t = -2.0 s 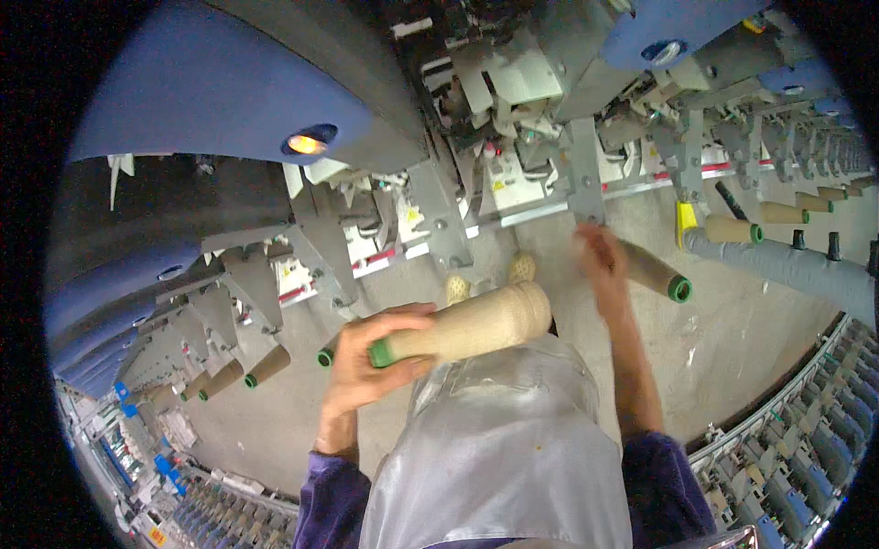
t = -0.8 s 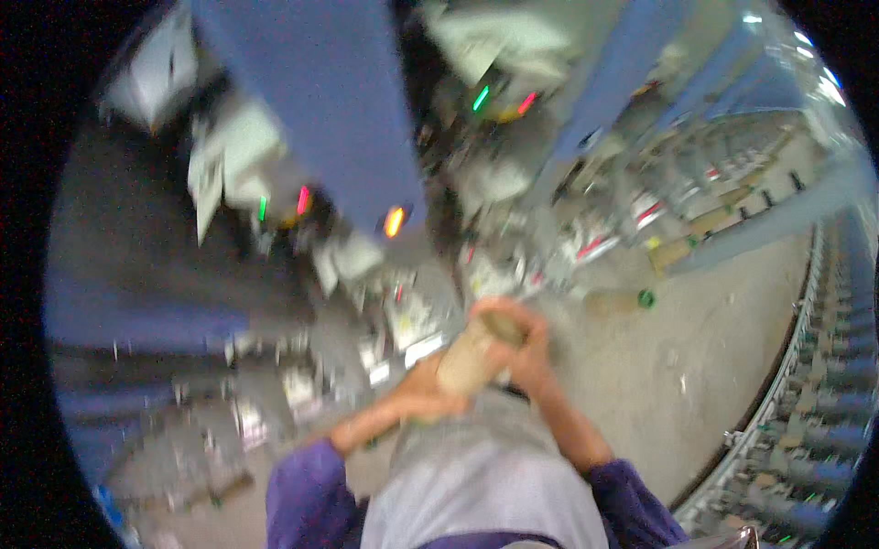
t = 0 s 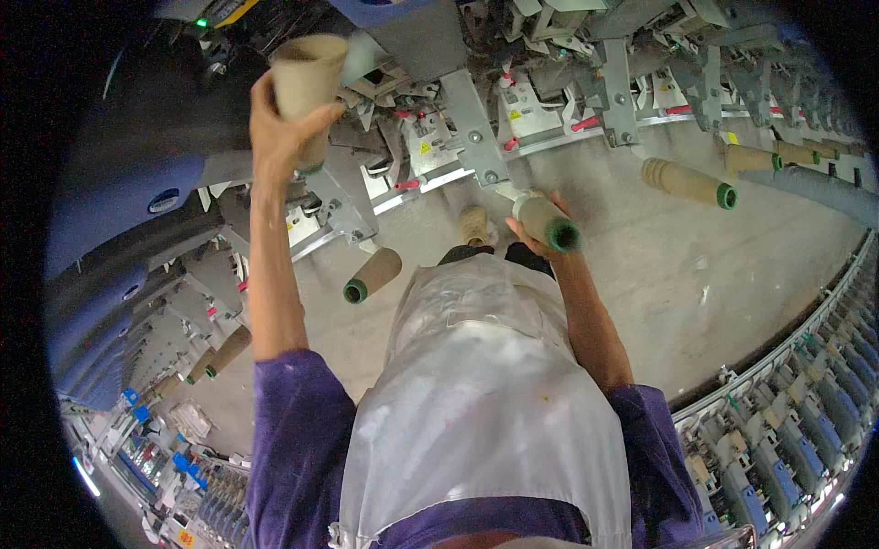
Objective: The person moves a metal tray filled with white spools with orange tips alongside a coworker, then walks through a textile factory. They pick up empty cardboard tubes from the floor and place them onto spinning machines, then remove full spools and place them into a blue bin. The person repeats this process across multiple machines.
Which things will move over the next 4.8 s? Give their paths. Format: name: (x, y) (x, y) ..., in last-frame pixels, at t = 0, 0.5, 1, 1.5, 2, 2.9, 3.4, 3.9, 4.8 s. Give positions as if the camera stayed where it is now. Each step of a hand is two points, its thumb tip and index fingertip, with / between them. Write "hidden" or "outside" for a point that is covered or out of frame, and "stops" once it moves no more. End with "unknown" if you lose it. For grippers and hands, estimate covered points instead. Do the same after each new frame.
cardboard cone tube with green tip: (308, 93) (348, 201) (240, 299) hidden hidden hidden hidden hidden hidden
left hand: (338, 112)/(297, 77) (409, 239)/(360, 183) (364, 313)/(308, 199) (294, 134)/(166, 65) unknown
right hand: (526, 211)/(537, 196) (380, 123)/(383, 117) (350, 177)/(354, 172) (457, 171)/(483, 110) unknown

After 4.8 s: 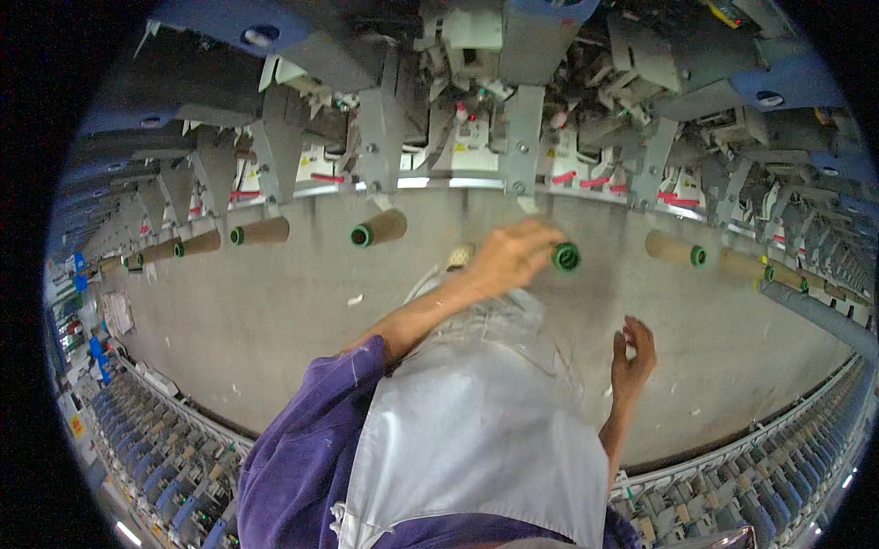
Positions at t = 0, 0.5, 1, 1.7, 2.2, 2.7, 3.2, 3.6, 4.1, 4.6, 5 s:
left hand: (540, 244)/(550, 229) (452, 266)/(458, 254) (502, 315)/(506, 301) (536, 331)/(545, 317) (583, 314)/(596, 300) (655, 387)/(664, 378) (746, 389)/(746, 387) (736, 419)/(737, 416) (639, 460)/(639, 450) outside outside
right hand: (621, 334)/(630, 316) (564, 273)/(576, 257) (518, 407)/(514, 405) (564, 411)/(553, 408) (564, 419)/(553, 410) (667, 427)/(661, 421) (712, 419)/(712, 414) (705, 443)/(701, 440) (622, 492)/(615, 490) (545, 508)/(536, 506) (386, 356)/(375, 344)

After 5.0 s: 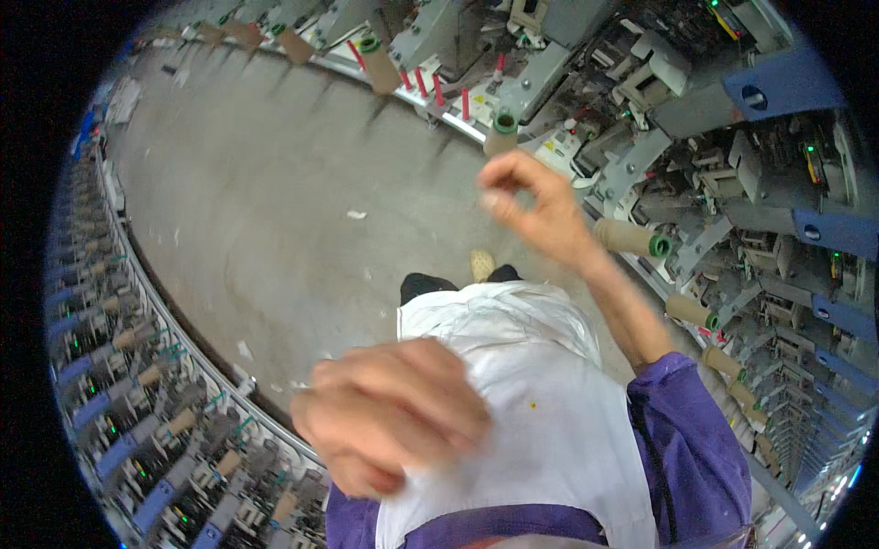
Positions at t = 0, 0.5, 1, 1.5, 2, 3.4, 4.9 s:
cardboard cone tube with green tip: hidden hidden hidden hidden hidden outside (423, 96)
left hand: (394, 469)/(407, 445) (297, 72)/(303, 71) outside outside unknown
right hand: (491, 202)/(489, 184) outside outside (567, 69)/(559, 74) unknown

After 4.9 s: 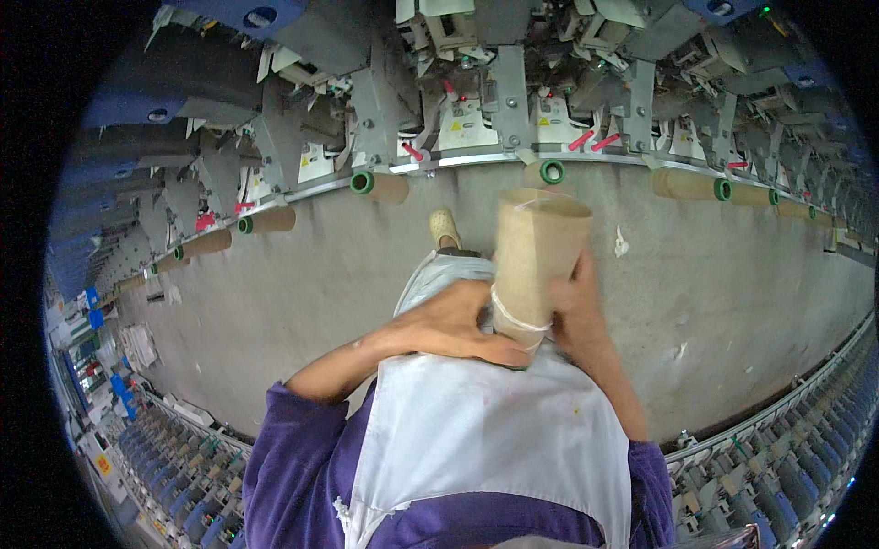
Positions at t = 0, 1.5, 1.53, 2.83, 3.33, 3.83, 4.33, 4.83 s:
cardboard cone tube with green tip: (533, 272) (340, 85) (352, 77) (357, 99) outside hidden hidden hidden
left hand: (520, 342)/(523, 291) (353, 72)/(339, 67) (371, 71)/(353, 60) (388, 157)/(400, 61) outside unknown
right hand: (535, 280)/(535, 226) (684, 402)/(705, 404) (684, 399)/(705, 399) (431, 50)/(430, 51) outside unknown

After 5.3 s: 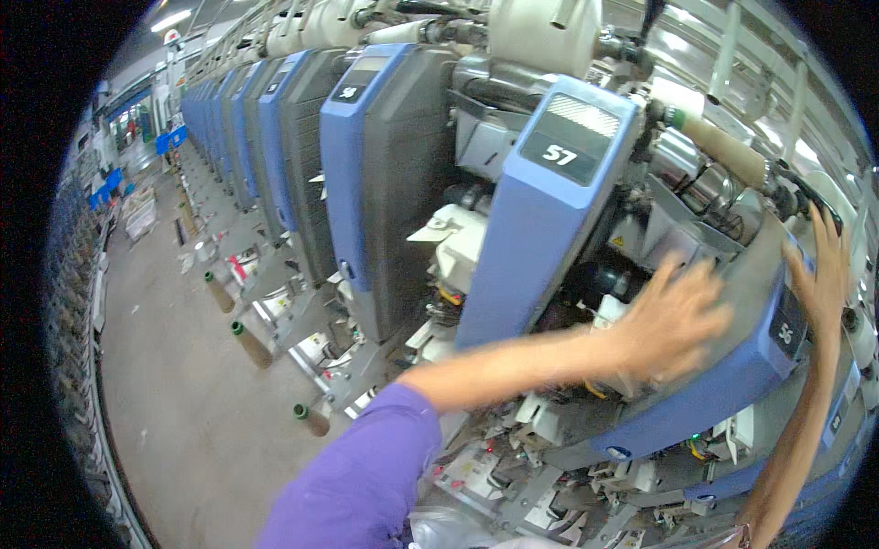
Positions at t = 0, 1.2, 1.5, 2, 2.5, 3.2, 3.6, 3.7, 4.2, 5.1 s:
left hand: (697, 353)/(721, 309) outside (532, 438)/(547, 414) (528, 392)/(537, 368) (600, 440)/(597, 429) outside outside outside unknown
right hand: (791, 251)/(814, 214) outside outside outside outside outside outside outside outside unknown

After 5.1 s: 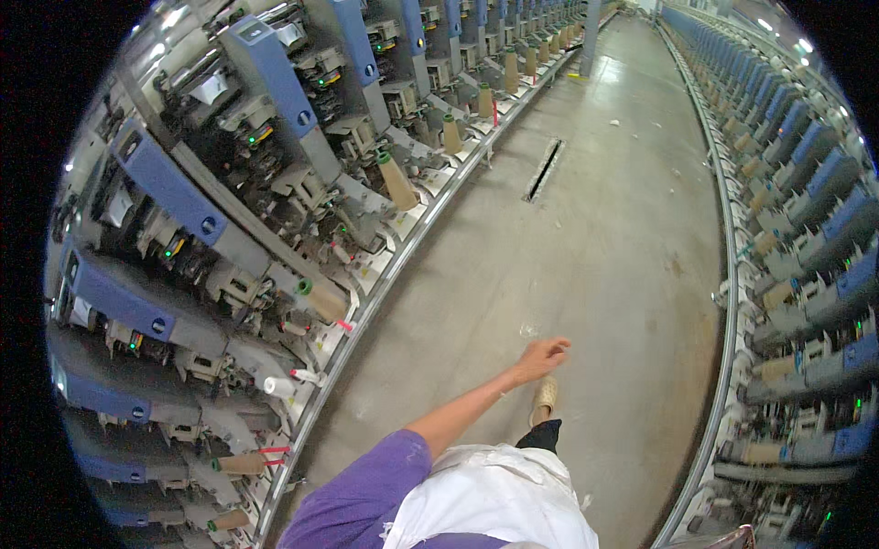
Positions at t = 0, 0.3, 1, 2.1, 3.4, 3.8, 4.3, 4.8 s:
left hand: (555, 360)/(561, 348) (500, 324)/(503, 320) (481, 147)/(481, 147) outside outside (387, 2)/outside (432, 55)/(426, 54) (561, 87)/(566, 85)
right hand: (558, 502)/(560, 500) (626, 386)/(625, 388) (554, 181)/(551, 180) (431, 51)/(426, 44) (423, 57)/(427, 59) (422, 56)/(427, 59) (430, 69)/(428, 64) (572, 115)/(570, 113)

